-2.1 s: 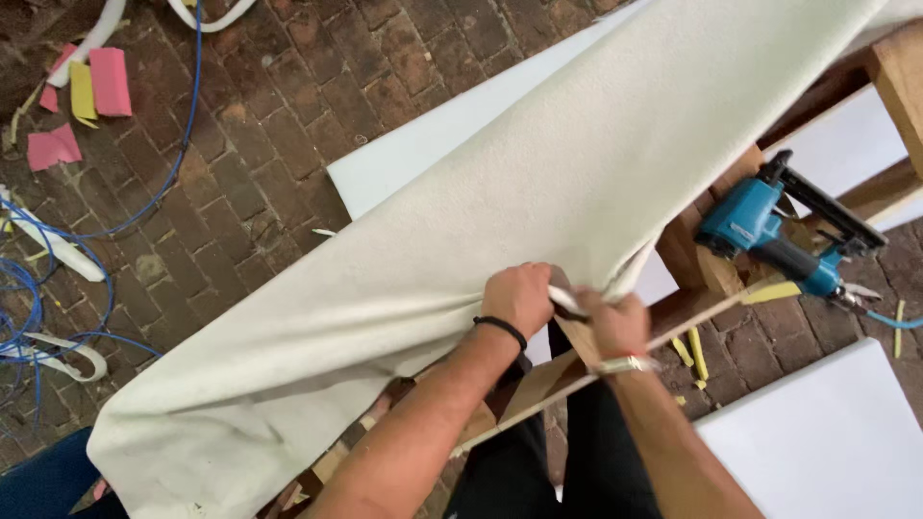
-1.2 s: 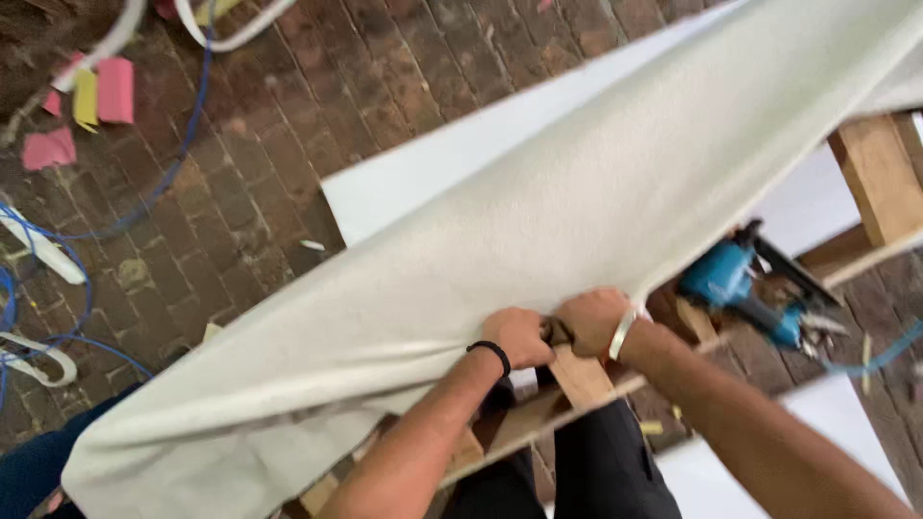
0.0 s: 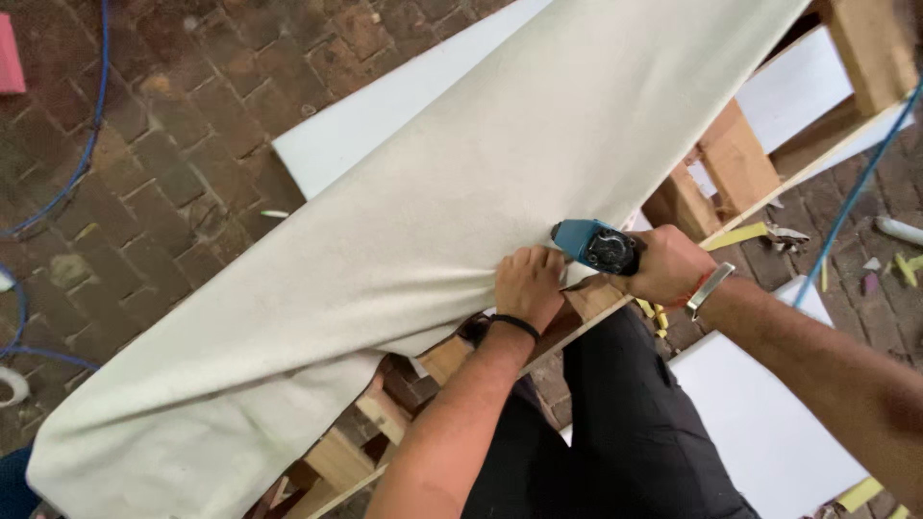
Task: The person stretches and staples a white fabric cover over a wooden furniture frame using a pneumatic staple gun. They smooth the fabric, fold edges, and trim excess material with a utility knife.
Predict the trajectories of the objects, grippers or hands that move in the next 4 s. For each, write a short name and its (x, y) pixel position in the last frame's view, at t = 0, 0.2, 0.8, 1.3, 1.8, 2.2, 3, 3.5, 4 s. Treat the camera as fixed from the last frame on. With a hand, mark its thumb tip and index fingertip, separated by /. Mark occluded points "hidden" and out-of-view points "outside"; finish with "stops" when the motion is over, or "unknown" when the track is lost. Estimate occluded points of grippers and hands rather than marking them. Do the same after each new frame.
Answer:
white fabric cover: (440, 216) (439, 221) (401, 221) (372, 224) (355, 223) (333, 241) (349, 247) (372, 240) (381, 246)
blue pneumatic staple gun: (603, 248) (590, 257) (594, 101) (586, 98) (571, 95) (530, 175) stops
left hand: (553, 276)/(559, 264) (546, 281)/(556, 268) (462, 294)/(437, 260) (439, 275)/(411, 247) (290, 320)/(292, 314) (376, 322)/(331, 282) (389, 355)/(369, 330) (403, 319)/(392, 318) (425, 358)/(429, 330)
right hand: (612, 277)/(616, 252) (607, 285)/(608, 260) (581, 133)/(602, 73) (558, 144)/(602, 70) (543, 131)/(589, 56) (428, 299)/(421, 213) (431, 299)/(398, 276) (433, 318)/(429, 313) (445, 321)/(438, 312)

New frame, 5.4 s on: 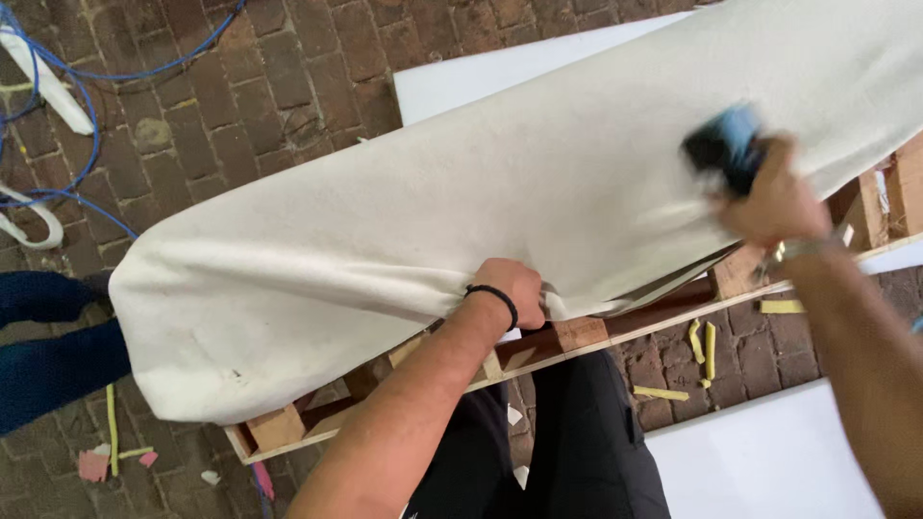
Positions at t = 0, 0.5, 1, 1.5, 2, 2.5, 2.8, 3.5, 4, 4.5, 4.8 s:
white fabric cover: (505, 209) (497, 200) (496, 201) (525, 212) (523, 209) (593, 209) (533, 204) (542, 194) (522, 209) (512, 215) (516, 218)
blue pneumatic staple gun: (730, 150) (611, 270) (597, 267) (823, 146) (820, 174) (820, 174) (820, 174) (750, 260) (641, 253) (633, 256) (604, 266)
left hand: (527, 315)/(522, 304) (534, 314)/(524, 307) (532, 310)/(528, 303) (520, 306)/(528, 298) (523, 320)/(518, 299) (619, 135)/(636, 90) (630, 216)/(656, 173) (641, 268)/(643, 214) (621, 284)/(626, 263) (613, 331)/(621, 309) (608, 331)/(615, 310)
right hand: (714, 198)/(773, 160) (625, 307)/(637, 300) (599, 304)/(614, 289) (762, 200)/(834, 139) (605, 261)/(602, 255) (623, 294)/(597, 281) (631, 295)/(609, 274) (714, 267)/(706, 274) (665, 257)/(629, 238) (650, 257)/(622, 246) (622, 267)/(605, 269)

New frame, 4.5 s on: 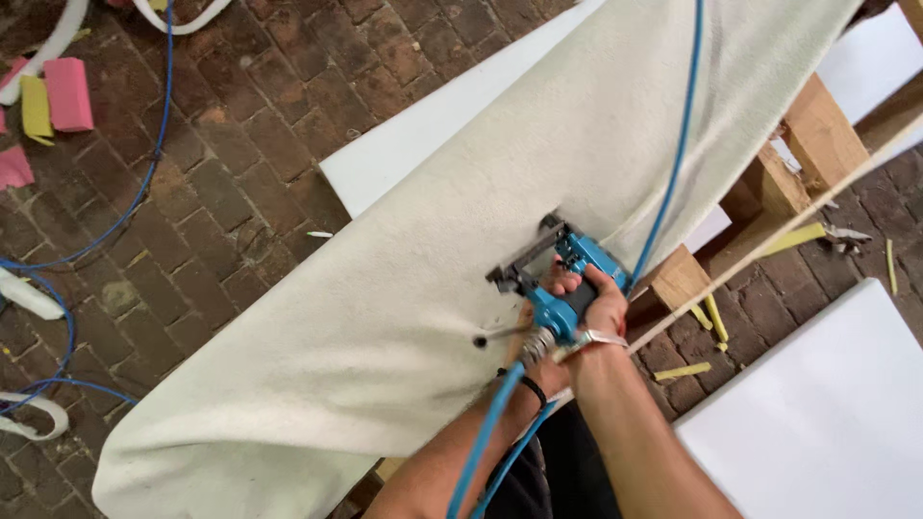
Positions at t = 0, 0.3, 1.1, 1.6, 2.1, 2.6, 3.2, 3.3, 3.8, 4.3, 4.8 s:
white fabric cover: (454, 259) (459, 260) (456, 267) (426, 290) (406, 279) (382, 283) (299, 341) (289, 360) (299, 357) (346, 327) (304, 380)
blue pneumatic staple gun: (560, 281) (535, 301) (529, 307) (502, 188) (509, 173) (500, 158) (344, 276) stops
left hand: (587, 339)/(587, 314) (582, 340)/(583, 316) (575, 332)/(575, 309) (525, 340)/(543, 322) (410, 370)/(373, 341) (397, 363)/(360, 333) (226, 488)/(176, 471) (198, 506)/(118, 505) (217, 476)/(204, 461) (263, 432)/(263, 415) (262, 418)/(287, 405)
right hand: (586, 266)/(558, 263) (564, 284)/(549, 290) (555, 263)/(522, 275) (532, 212)/(476, 151) (507, 207)/(509, 140) (511, 184)/(515, 127) (310, 468)/(262, 428) (270, 515)/(221, 444) (326, 470)/(279, 414) (356, 448)/(320, 425) outside

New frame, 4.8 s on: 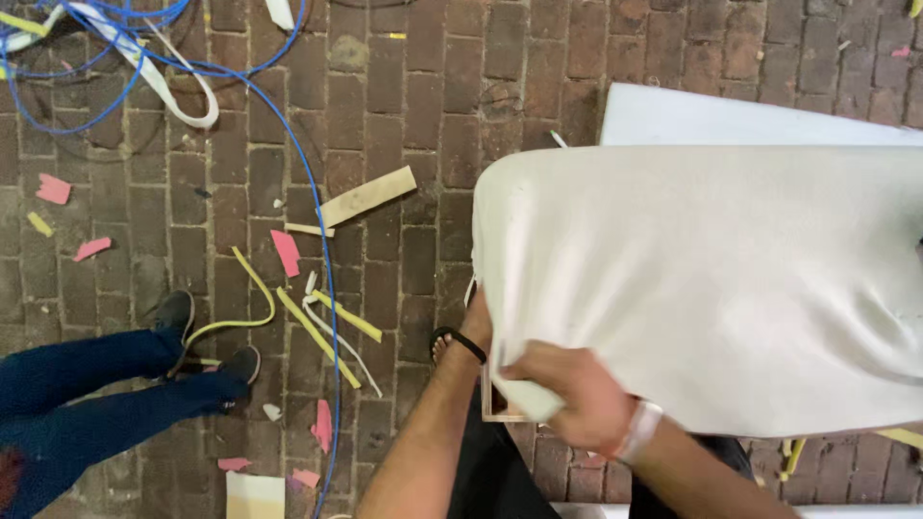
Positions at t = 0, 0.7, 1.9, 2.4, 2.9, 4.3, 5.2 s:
white fabric cover: (699, 281) (669, 244) (697, 240) (748, 262) (690, 237) (738, 209) (681, 261)
blue pneumatic staple gun: (919, 242) hidden hidden outside (877, 242) (920, 197) (823, 234)
left hand: (517, 275)/(538, 279) (538, 315)/(512, 280) (571, 339)/(565, 294) (550, 351)/(547, 298) (557, 347)/(552, 292) (622, 253)/(616, 190) (496, 241)/(501, 254)
right hand: (564, 413)/(516, 374) (783, 217)/(775, 197) (584, 286)/(593, 282) outside (838, 290)/(848, 269) (865, 245)/outside (523, 363)/(517, 370)

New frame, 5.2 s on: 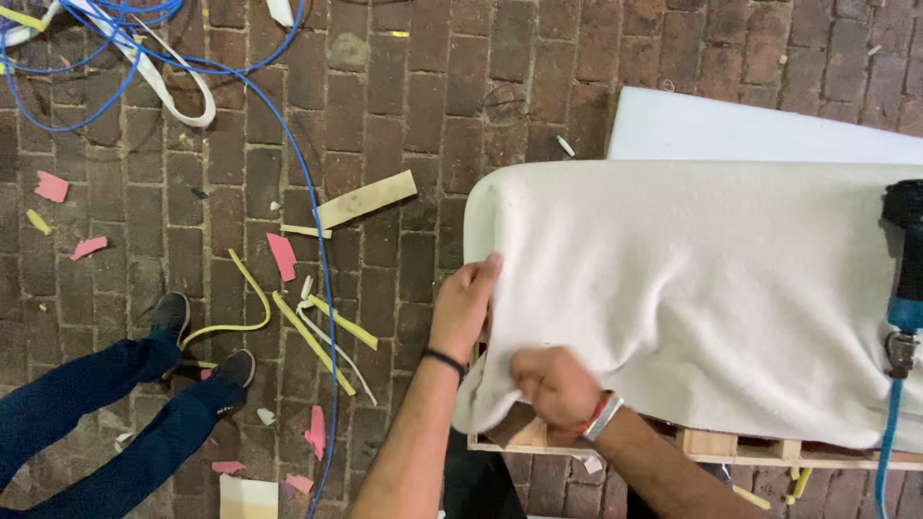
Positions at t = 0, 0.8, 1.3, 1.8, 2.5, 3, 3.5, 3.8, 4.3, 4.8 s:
white fabric cover: (692, 296) (658, 290) (629, 265) (629, 255) (620, 290) (635, 306) (617, 278) (617, 283) (632, 279) (626, 286)
left hand: (493, 259)/(498, 272) (500, 248)/(503, 277) (485, 290)/(475, 292) (515, 322)/(502, 317) (497, 391)/(490, 411) (492, 394)/(485, 412) (474, 366)/(471, 374) (478, 256)/(481, 199) (502, 227)/(521, 198) (485, 261)/(473, 261)
right hand: (519, 389)/(512, 396) (767, 172)/(783, 151) (478, 236)/(478, 180) (482, 248)/(485, 177) (499, 257)/(489, 246) (572, 207)/(585, 159) (471, 265)/(486, 200) (466, 289)/(504, 207) (517, 315)/(539, 312) (492, 328)/(507, 332)

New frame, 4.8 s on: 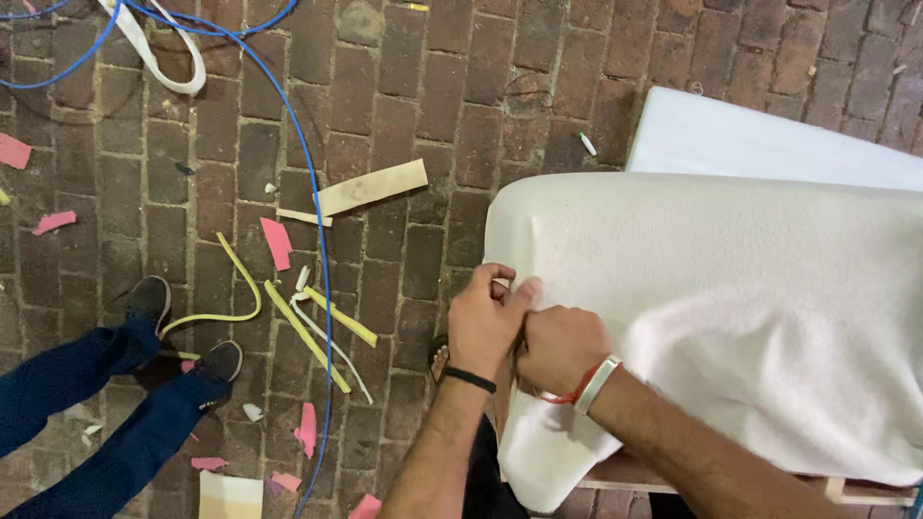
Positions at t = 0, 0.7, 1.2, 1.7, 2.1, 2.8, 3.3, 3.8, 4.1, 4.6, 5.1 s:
white fabric cover: (707, 324) (706, 334) (719, 299) (696, 292) (705, 310) (703, 318) (697, 289) (705, 303) (710, 320) (778, 346) (811, 345)
blue pneumatic staple gun: outside outside outside outside outside (915, 269) (588, 336) (574, 359) (568, 379) outside outside
left hand: (525, 275)/(508, 272) (526, 293)/(512, 324) (541, 325)/(509, 321) (525, 359)/(509, 373) (521, 359)/(507, 356) (527, 360)/(511, 353) (536, 358)/(522, 348) (536, 355)/(522, 345) (529, 361)/(506, 351) (629, 418)/(627, 356) (610, 365)/(619, 354)
right hand: (526, 347)/(540, 351) (620, 232)/(623, 184) (516, 272)/(508, 212) (521, 292)/(514, 217) (550, 291)/(563, 215) (825, 303)/(852, 287) (606, 368)/(614, 347) (600, 387)/(598, 363) (593, 395)/(590, 370) (886, 287)/outside (654, 411)/(689, 355)

